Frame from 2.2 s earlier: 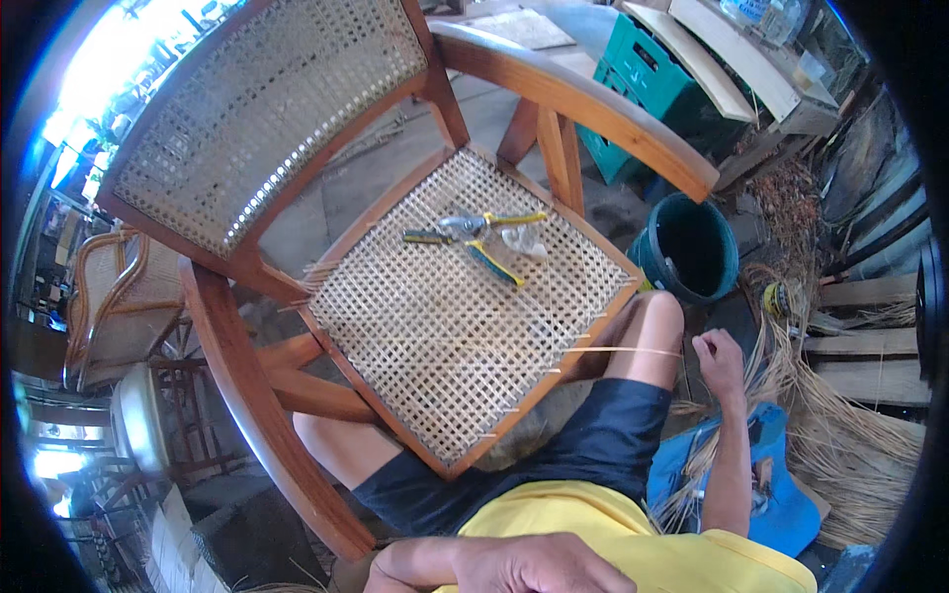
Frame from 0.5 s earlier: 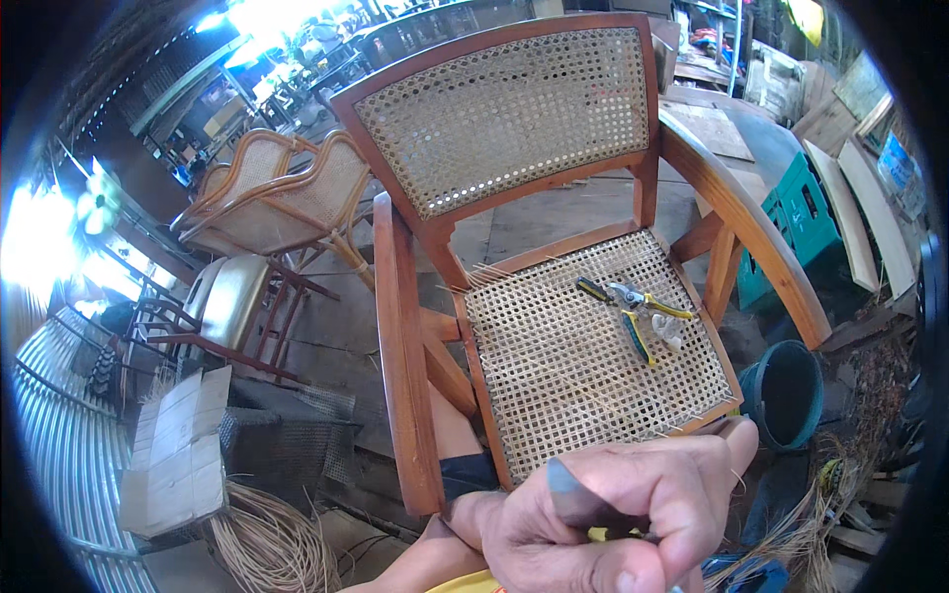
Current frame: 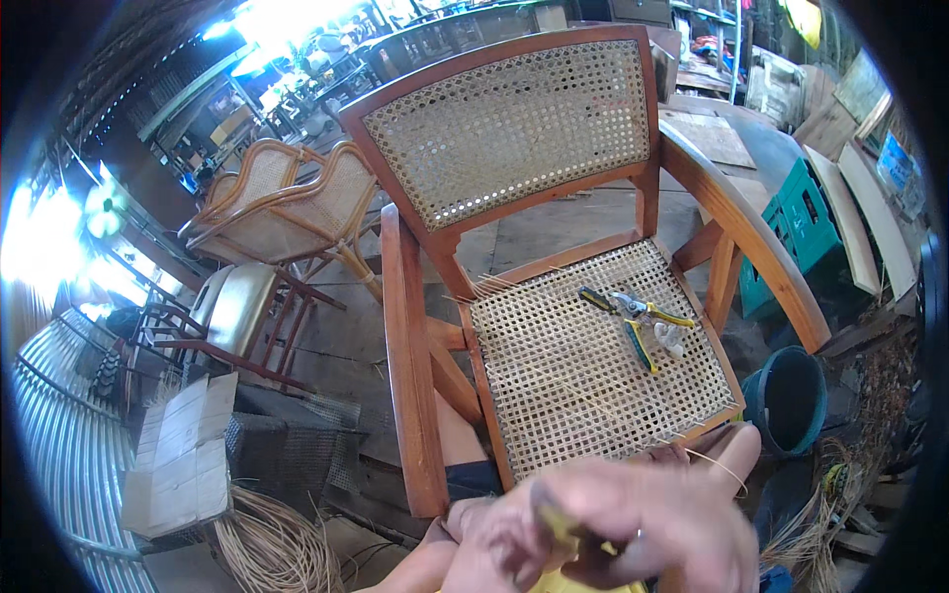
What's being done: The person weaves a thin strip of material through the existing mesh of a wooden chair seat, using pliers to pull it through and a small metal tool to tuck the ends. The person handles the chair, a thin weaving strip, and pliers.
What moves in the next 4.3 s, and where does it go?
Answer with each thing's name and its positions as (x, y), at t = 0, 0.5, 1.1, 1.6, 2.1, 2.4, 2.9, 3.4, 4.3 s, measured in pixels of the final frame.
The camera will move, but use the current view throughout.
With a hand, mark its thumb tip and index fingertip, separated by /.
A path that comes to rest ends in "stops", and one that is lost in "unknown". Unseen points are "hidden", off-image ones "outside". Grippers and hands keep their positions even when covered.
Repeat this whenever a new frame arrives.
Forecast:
thin rattan weaving strip: (685, 449) (678, 451) (686, 438) (669, 424) (659, 422) (651, 420) (622, 416) (630, 426) (654, 429)
small metal blade tool: (555, 519) hidden hidden (609, 481) (620, 537) (613, 530) (601, 520) (601, 539) (622, 434)
left hand: outside (620, 468)/(639, 484) (580, 413)/(587, 420) (622, 507)/(617, 503) (583, 573)/(622, 589) outside (608, 558)/(633, 579) outside/(702, 570) (618, 433)/(608, 432)
right hand: (644, 458)/(647, 456) (708, 435)/(724, 422) (741, 467)/(744, 472) (720, 430)/(726, 423) (676, 412)/(680, 410) (669, 424)/(672, 422) (620, 433)/(629, 415) (636, 425)/(640, 422) (668, 431)/(668, 430)

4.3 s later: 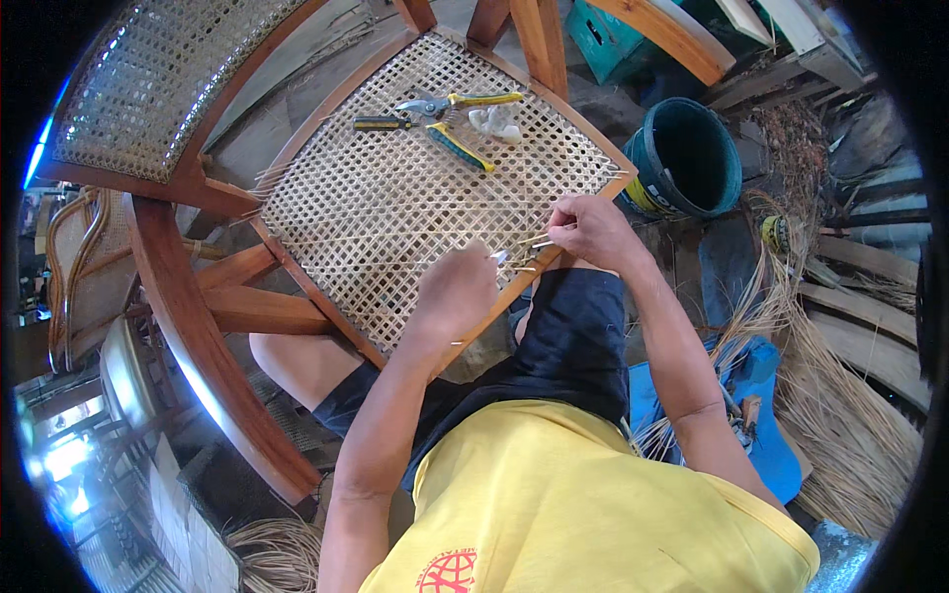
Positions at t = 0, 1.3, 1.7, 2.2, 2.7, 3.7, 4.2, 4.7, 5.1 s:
thin rattan weaving strip: (528, 242) (399, 247) (507, 248) (522, 239) (455, 251) (503, 243) (477, 257) (403, 239) (483, 246)
small metal blade tool: (498, 258) hidden hidden hidden (409, 243) hidden hidden (385, 224) hidden
left hand: (491, 259)/(480, 261) (351, 229)/(348, 251) (476, 250)/(469, 254) (499, 256)/(491, 260) (408, 248)/(397, 267) (480, 248)/(470, 249) (467, 244)/(449, 256) (383, 228)/(379, 245) (454, 249)/(443, 255)
right hand: (556, 232)/(556, 231) (459, 229)/(462, 230) (543, 227)/(549, 224) (548, 221)/(555, 217) (523, 244)/(530, 238) (535, 225)/(536, 222) (508, 238)/(512, 235) (462, 219)/(461, 211) (520, 225)/(525, 222)

